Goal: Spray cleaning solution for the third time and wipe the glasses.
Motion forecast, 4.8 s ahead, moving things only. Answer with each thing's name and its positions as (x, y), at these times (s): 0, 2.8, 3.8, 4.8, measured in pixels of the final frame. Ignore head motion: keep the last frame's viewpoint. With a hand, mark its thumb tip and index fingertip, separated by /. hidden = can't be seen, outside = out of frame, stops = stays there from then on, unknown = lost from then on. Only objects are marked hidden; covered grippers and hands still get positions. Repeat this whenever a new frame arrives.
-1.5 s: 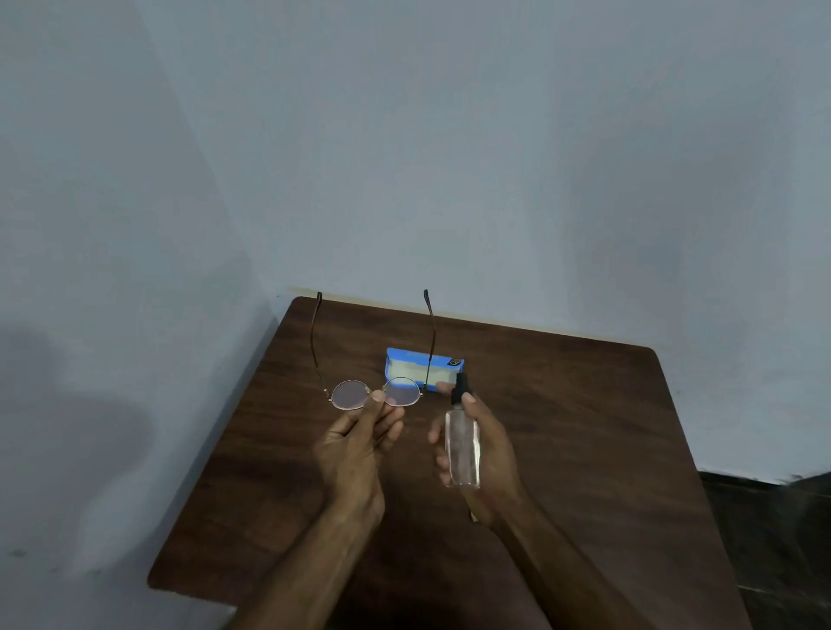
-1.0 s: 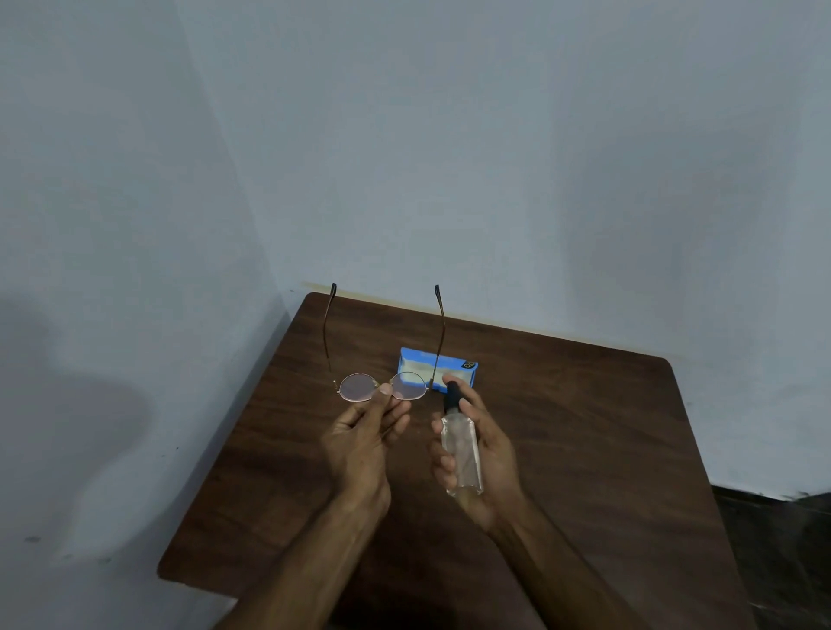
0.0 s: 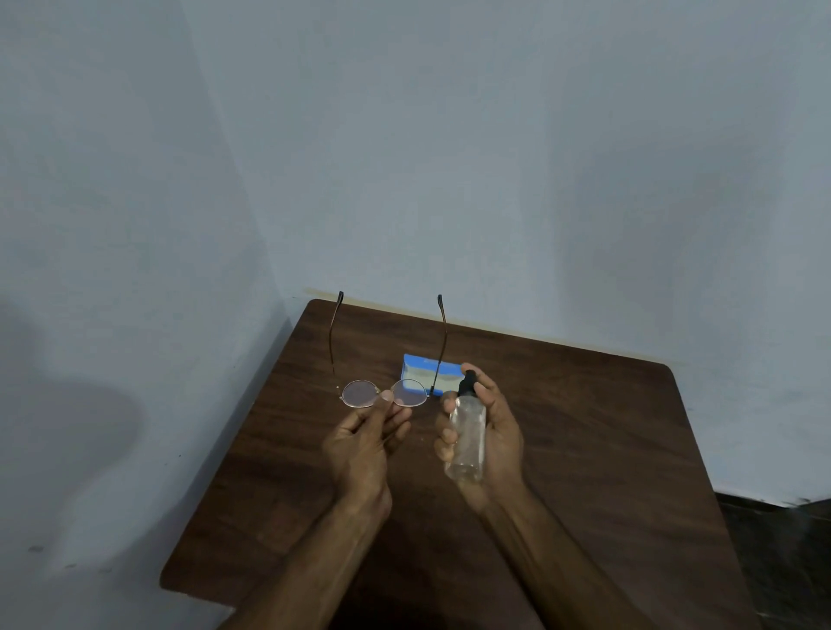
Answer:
round metal-framed glasses: (386, 392) (395, 386) (414, 403) (401, 415)
clear spray bottle with black nozzle: (469, 429) (411, 368) (552, 450) (531, 457)
yellow cleaning cloth: hidden (495, 512) (495, 512) (481, 496)
left hand: (390, 396)/(394, 400) (406, 406)/(411, 406) (419, 410)/(421, 409) (404, 422)/(408, 423)
right hand: (470, 385)/(457, 366) (432, 322)/(436, 289) (543, 449)/(557, 433) (477, 489)/(489, 512)

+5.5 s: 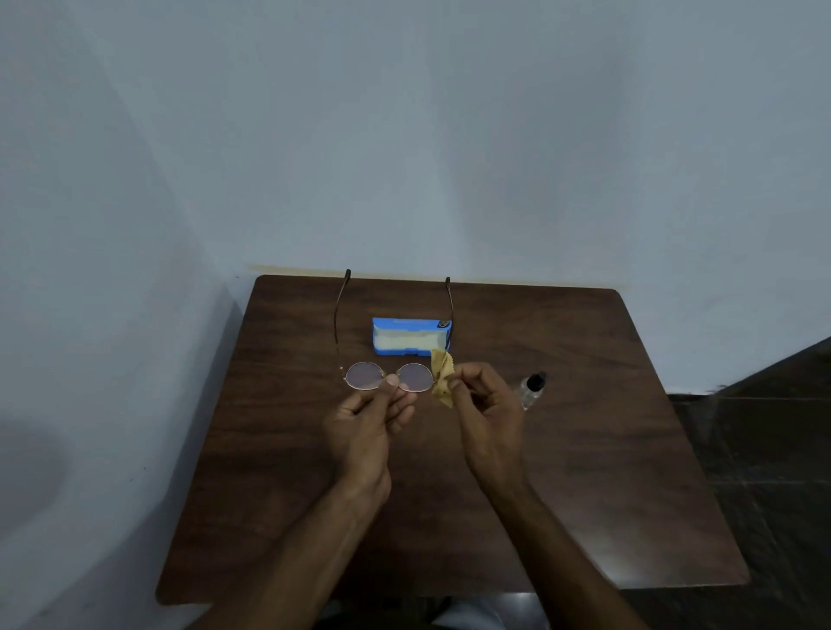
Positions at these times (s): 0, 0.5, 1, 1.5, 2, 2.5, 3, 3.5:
round metal-framed glasses: (390, 375) (392, 375) (388, 367) (393, 363) (395, 361) (387, 356) (388, 355) (388, 363)
yellow cleaning cloth: (443, 375) (450, 321) (453, 315) (443, 368) (470, 296) (456, 317) (442, 354) (474, 278)
left hand: (394, 379)/(399, 383) (397, 382)/(400, 386) (392, 374)/(396, 375) (396, 368)/(399, 370) (399, 368)/(401, 370) (391, 363)/(393, 364) (391, 363)/(394, 361) (392, 370)/(394, 372)
right hand: (455, 385)/(448, 378) (451, 318)/(488, 293) (452, 316)/(491, 283) (436, 370)/(475, 334) (471, 285)/(539, 246) (451, 316)/(514, 271) (438, 357)/(494, 312) (472, 268)/(551, 229)

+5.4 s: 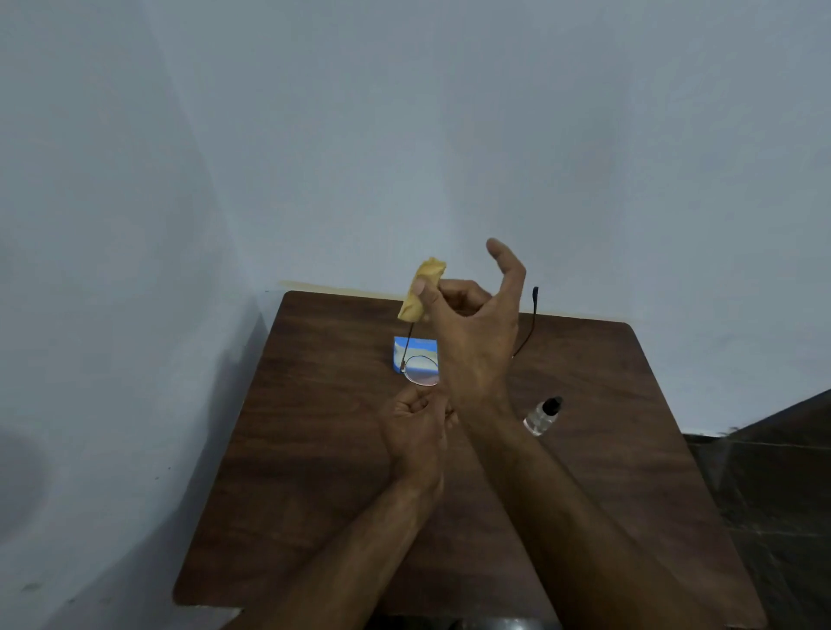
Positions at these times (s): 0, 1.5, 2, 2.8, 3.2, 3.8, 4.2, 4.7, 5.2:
round metal-framed glasses: (435, 372) (443, 364) (436, 360) (443, 366) (421, 361) (445, 371) (441, 390) (466, 417) (480, 433)
yellow cleaning cloth: (421, 288) (430, 269) (396, 336) (439, 265) (403, 322) (463, 294) (573, 359) (509, 470) (520, 482)
left hand: (447, 398)/(447, 413) (447, 375)/(450, 375) (431, 390)/(439, 392) (445, 375)/(449, 378) (438, 391)/(443, 393) (448, 379)/(451, 382) (442, 394)/(446, 398) (467, 424)/(471, 428) (482, 442)/(483, 442)
right hand: (421, 277)/(489, 243) (427, 268)/(481, 239) (394, 340)/(436, 283) (438, 259)/(491, 233) (397, 331)/(442, 275) (466, 290)/(483, 270) (579, 363)/(592, 349) (513, 471)/(515, 464) (583, 422)/(573, 412)

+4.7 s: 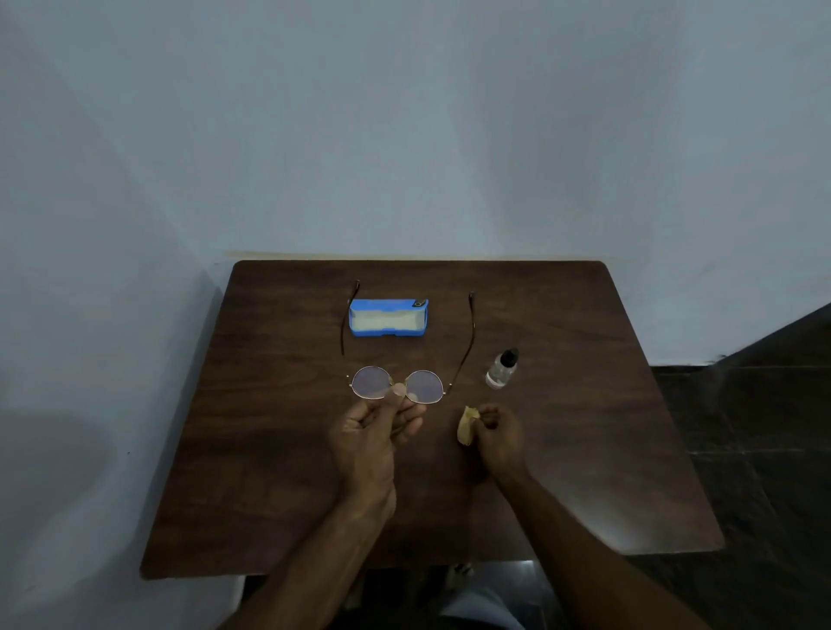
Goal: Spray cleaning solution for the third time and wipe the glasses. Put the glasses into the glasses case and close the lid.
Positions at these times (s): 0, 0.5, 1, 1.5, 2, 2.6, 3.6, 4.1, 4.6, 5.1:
round metal-framed glasses: (399, 382) (416, 397) (441, 400) (446, 397) (437, 406) (435, 395) (436, 393) (425, 379) (420, 373) (425, 329)
left hand: (400, 389)/(405, 393) (416, 406)/(419, 406) (439, 412)/(443, 410) (452, 408)/(459, 410) (443, 414)/(452, 415) (437, 404)/(444, 405) (441, 399)/(449, 401) (427, 385)/(436, 389) (416, 375)/(424, 382) (348, 393)/(350, 380)
right hand: (474, 425)/(475, 418) (519, 378)/(509, 367) (492, 385)/(489, 367) (473, 400)/(457, 394) (430, 339)/(386, 309) (494, 378)/(484, 363) (490, 394)/(480, 379) (471, 374)/(465, 345) (465, 373)/(460, 355) (458, 337)/(460, 327)

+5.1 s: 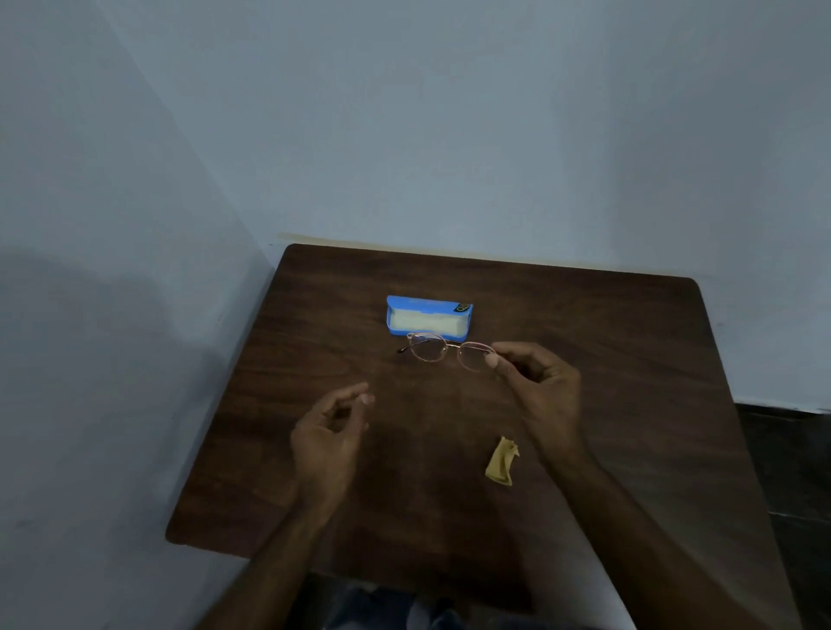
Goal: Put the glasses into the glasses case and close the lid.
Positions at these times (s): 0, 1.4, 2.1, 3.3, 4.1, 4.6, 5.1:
round metal-framed glasses: (452, 348) (434, 305) (430, 319) stops
yellow cleaning cloth: (501, 461) (501, 461) (501, 461) (503, 458) (500, 439) (466, 413) (448, 391)
left hand: (364, 403)/(367, 389) (395, 320)/(404, 287) (397, 321)/(402, 290) (402, 359)/(398, 328) (489, 431)/(491, 427) (455, 402)/(460, 394) (438, 387)/(440, 381)
right hand: (490, 360)/(495, 349) (459, 309)/(458, 307) (457, 316)/(458, 320) (503, 445)/(512, 434) (509, 443)/(518, 418) (476, 411)/(475, 403) (459, 388)/(459, 384)

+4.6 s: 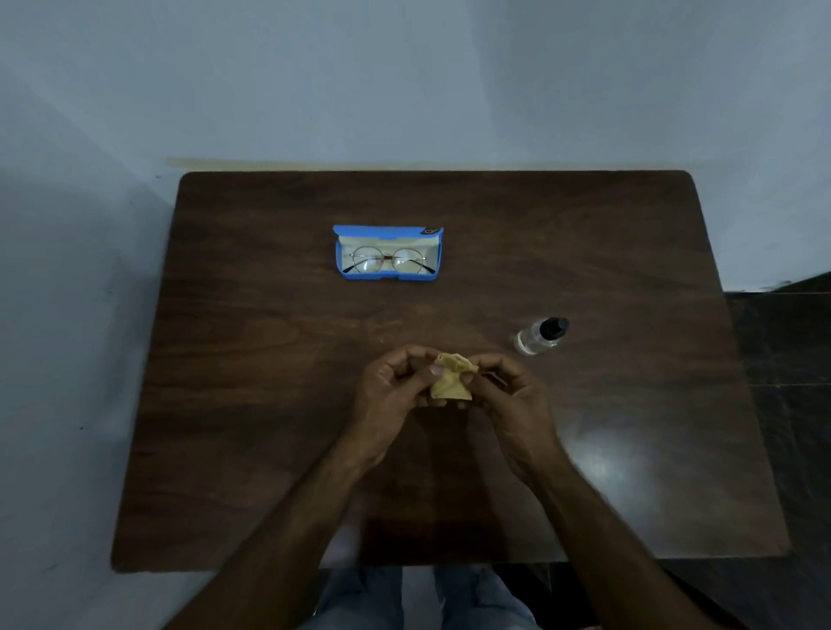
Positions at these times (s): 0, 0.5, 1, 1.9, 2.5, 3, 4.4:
yellow cleaning cloth: (452, 377) (426, 350) (390, 261) (386, 263) (390, 264) (385, 265) hidden
blue glasses case: (388, 253) (388, 253) (388, 253) (388, 253) (388, 253) (388, 256) (373, 195)
left hand: (438, 368)/(445, 360) (415, 352)/(416, 343) (376, 264)/(367, 250) (377, 267)/(374, 255) (370, 265)/(372, 259) (332, 222)/(338, 241) (327, 197)/(316, 179)
right hand: (465, 376)/(464, 368) (440, 349)/(441, 344) (402, 266)/(411, 255) (400, 271)/(399, 261) (413, 263)/(416, 260) (440, 216)/(436, 237) (418, 189)/(427, 174)

